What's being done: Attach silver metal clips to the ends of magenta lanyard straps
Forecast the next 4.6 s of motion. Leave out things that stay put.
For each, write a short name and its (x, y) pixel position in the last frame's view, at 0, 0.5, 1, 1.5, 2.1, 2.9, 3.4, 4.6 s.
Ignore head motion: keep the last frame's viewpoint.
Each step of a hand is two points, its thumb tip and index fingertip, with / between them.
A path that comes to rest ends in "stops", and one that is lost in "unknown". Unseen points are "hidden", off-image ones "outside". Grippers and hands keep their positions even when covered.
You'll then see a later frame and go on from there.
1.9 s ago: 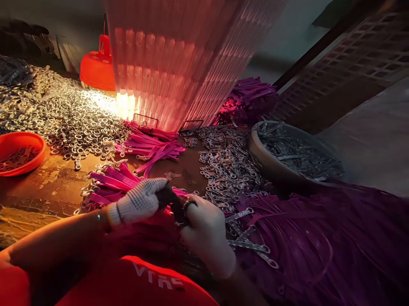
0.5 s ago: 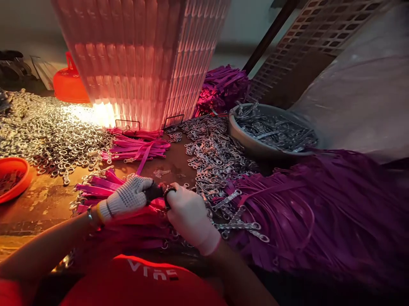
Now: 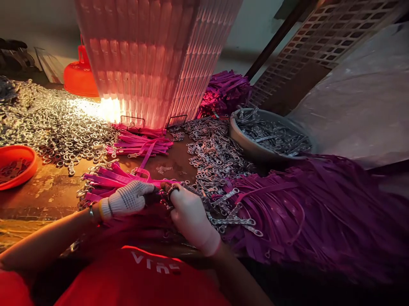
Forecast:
magenta lanyard strap: (152, 187) (143, 183) (136, 185) (126, 182) hidden hidden hidden hidden
magenta lanyard strap: (148, 153) (148, 153) (148, 153) (148, 153) (148, 153) (148, 153) (148, 153) (163, 163)
silver metal clip: hidden hidden hidden (211, 195) (166, 191) (172, 189) (170, 199) (168, 176)
left hand: (158, 199)/(159, 198) (155, 206)/(156, 214) (108, 166)/(111, 163) (156, 177)/(161, 168) (153, 182)/(156, 172) (157, 193)/(157, 197) (158, 199)/(157, 198) (165, 163)/(162, 171)
right hand: (178, 203)/(167, 199) (169, 211)/(166, 209) (198, 199)/(195, 192) (212, 192)/(207, 190) (161, 192)/(154, 181) (163, 190)/(157, 184) (162, 204)/(167, 208) (184, 186)/(176, 185)

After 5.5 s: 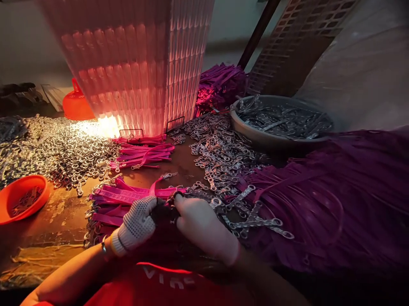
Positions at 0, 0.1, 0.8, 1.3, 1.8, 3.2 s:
magenta lanyard strap: (153, 189) (152, 190) (152, 187) (162, 195) hidden hidden
silver metal clip: (169, 202) (168, 207) (206, 198) hidden hidden hidden
silver metal clip: hidden hidden hidden (236, 188) (163, 201) (186, 185)
left hand: (164, 209)/(166, 213) (163, 211)/(165, 216) (120, 195)/(126, 185) (146, 188)/(155, 188) (154, 201)/(156, 198) (174, 151)/(176, 156)
right hand: (185, 215)/(177, 211) (181, 215)/(175, 213) (240, 195)/(241, 194) (236, 182)/(232, 182) (175, 213)/(167, 213) (194, 193)/(182, 192)

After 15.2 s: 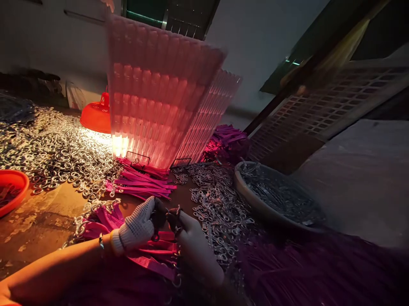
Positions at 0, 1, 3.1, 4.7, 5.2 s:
magenta lanyard strap: hidden hidden hidden (147, 189) (152, 232)
bunch of silver metal clips: (169, 218) (162, 213) (134, 196) (175, 220) hidden
left hand: (166, 213)/(164, 214) (161, 208)/(156, 215) (138, 186)/(137, 187) (159, 198)/(156, 198) (154, 220)/(148, 230)
right hand: (169, 217)/(167, 224) (168, 219)/(167, 221) (129, 202)/(125, 205) (180, 234)/(170, 224) (169, 239)/(161, 236)

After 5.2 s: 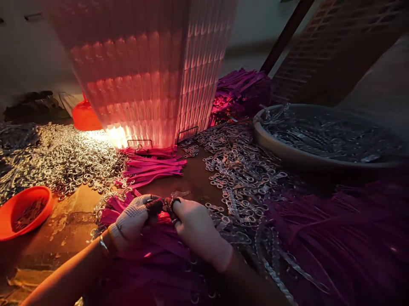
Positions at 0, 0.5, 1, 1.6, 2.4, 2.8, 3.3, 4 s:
magenta lanyard strap: (160, 214) (140, 196) (144, 200) (173, 211) hidden hidden hidden hidden
magenta lanyard strap: hidden hidden hidden hidden hidden hidden (154, 170) (157, 210)
silver metal clip: hidden hidden hidden (229, 188) (175, 211) (179, 198) (173, 211) (168, 200)
left hand: (160, 203)/(156, 213) (162, 214)/(165, 222) (163, 222)/(171, 225) (164, 212)/(175, 207) (167, 214)/(166, 225) (175, 195)/(172, 203) (187, 165)/(184, 164) (163, 205)/(157, 214)
right hand: (180, 217)/(173, 215) (188, 221)/(180, 218) (185, 229)/(182, 226) (231, 194)/(229, 193) (186, 223)/(169, 206) (190, 214)/(184, 215) (183, 224)/(176, 222) (177, 212)/(172, 212)

